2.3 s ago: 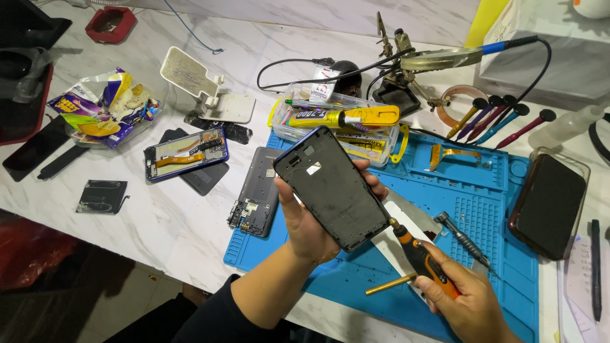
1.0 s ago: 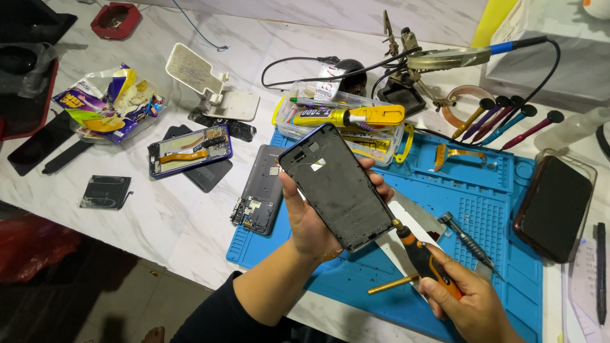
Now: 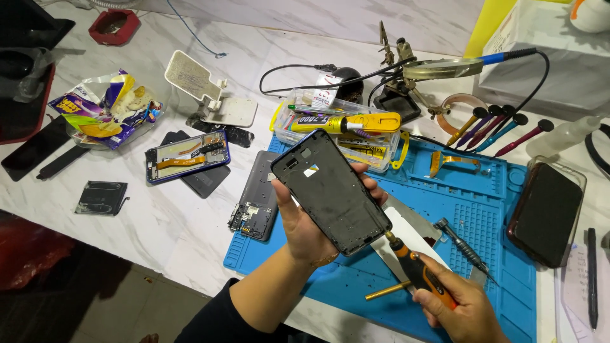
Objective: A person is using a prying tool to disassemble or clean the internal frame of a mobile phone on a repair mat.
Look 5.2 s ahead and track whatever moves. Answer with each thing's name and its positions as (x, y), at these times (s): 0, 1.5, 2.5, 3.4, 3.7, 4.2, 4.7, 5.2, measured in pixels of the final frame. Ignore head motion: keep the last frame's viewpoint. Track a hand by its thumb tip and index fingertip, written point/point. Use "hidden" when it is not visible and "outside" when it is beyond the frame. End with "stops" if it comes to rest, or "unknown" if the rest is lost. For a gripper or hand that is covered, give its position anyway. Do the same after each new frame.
left hand: (271, 183)/(363, 169) (263, 180)/(348, 158) (273, 181)/(359, 163) (275, 181)/(362, 165) (281, 183)/(366, 169) stops
right hand: (417, 294)/(419, 251) (423, 289)/(431, 251) (422, 287)/(428, 251) (424, 288)/(430, 251) (423, 287)/(426, 250) (417, 290)/(418, 253) (419, 289)/(420, 251) (423, 290)/(425, 249)

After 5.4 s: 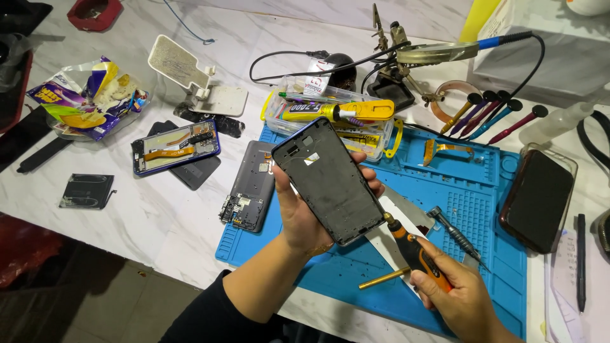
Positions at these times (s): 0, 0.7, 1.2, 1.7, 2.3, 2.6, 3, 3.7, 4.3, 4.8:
black phone frame with blue rim: (328, 181) (328, 182) (326, 182) (326, 182) (328, 184) (331, 186) (337, 190) (375, 221) (381, 224) (375, 221)
orange and black rotary tool: (418, 257) (418, 259) (415, 262) (416, 258) (415, 258) (418, 262) (424, 260) (438, 242) (432, 259) (426, 239)
left hand: (273, 171)/(361, 156) (272, 171)/(361, 158) (270, 172)/(361, 157) (268, 170)/(358, 156) (273, 171)/(363, 161) (276, 171)/(364, 161) (284, 174)/(372, 169) (341, 187)/(411, 199) (353, 187)/(417, 205) (344, 183)/(409, 192)
right hand: (415, 276)/(417, 237) (417, 275)/(418, 236) (418, 277)/(411, 238) (419, 276)/(418, 237) (419, 275)/(419, 237) (423, 278)/(418, 237) (427, 276)/(420, 236) (432, 265)/(443, 214) (444, 265)/(434, 219) (514, 202)/(561, 170)

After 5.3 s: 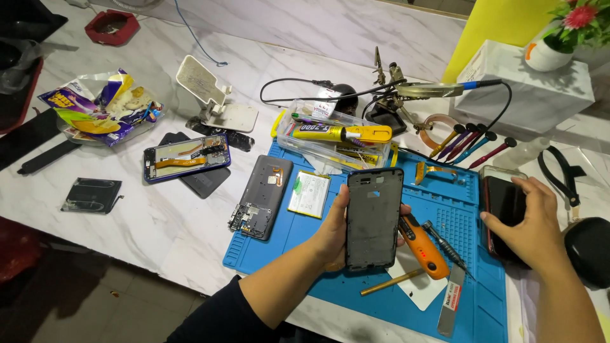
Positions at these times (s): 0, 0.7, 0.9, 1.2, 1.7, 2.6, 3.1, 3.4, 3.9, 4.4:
smartphone in dark red case: (505, 219) (510, 240) (515, 231) (496, 233) (496, 239) (489, 237) (494, 235) (487, 231) stops
right hand: (485, 218)/(516, 180) (490, 237)/(524, 202) (492, 237)/(525, 201) (476, 240)/(508, 208) (486, 229)/(519, 206) (461, 237)/(495, 209) (487, 251)/(528, 197) (463, 245)/(506, 201) (464, 241)/(494, 201) (483, 264)/(520, 199)

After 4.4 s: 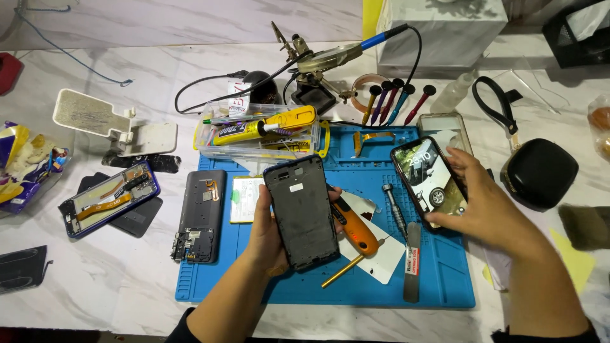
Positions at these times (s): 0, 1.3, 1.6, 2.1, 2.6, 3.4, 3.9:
right hand: (428, 222)/(450, 146) (432, 192)/(455, 141) (437, 191)/(457, 141) (455, 184)/(461, 144) (452, 174)/(448, 154) (459, 186)/(467, 146) (455, 184)/(460, 149)

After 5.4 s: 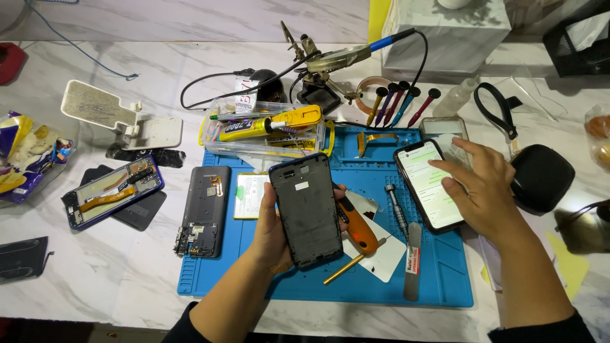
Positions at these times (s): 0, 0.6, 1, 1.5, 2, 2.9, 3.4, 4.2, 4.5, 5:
right hand: (447, 180)/(431, 165) (424, 173)/(408, 152) (436, 174)/(418, 156) (443, 176)/(422, 163) (457, 192)/(454, 152) (440, 183)/(433, 154) (448, 189)/(452, 148) (435, 207)/(446, 146) (439, 193)/(446, 147) (444, 185)/(430, 164)

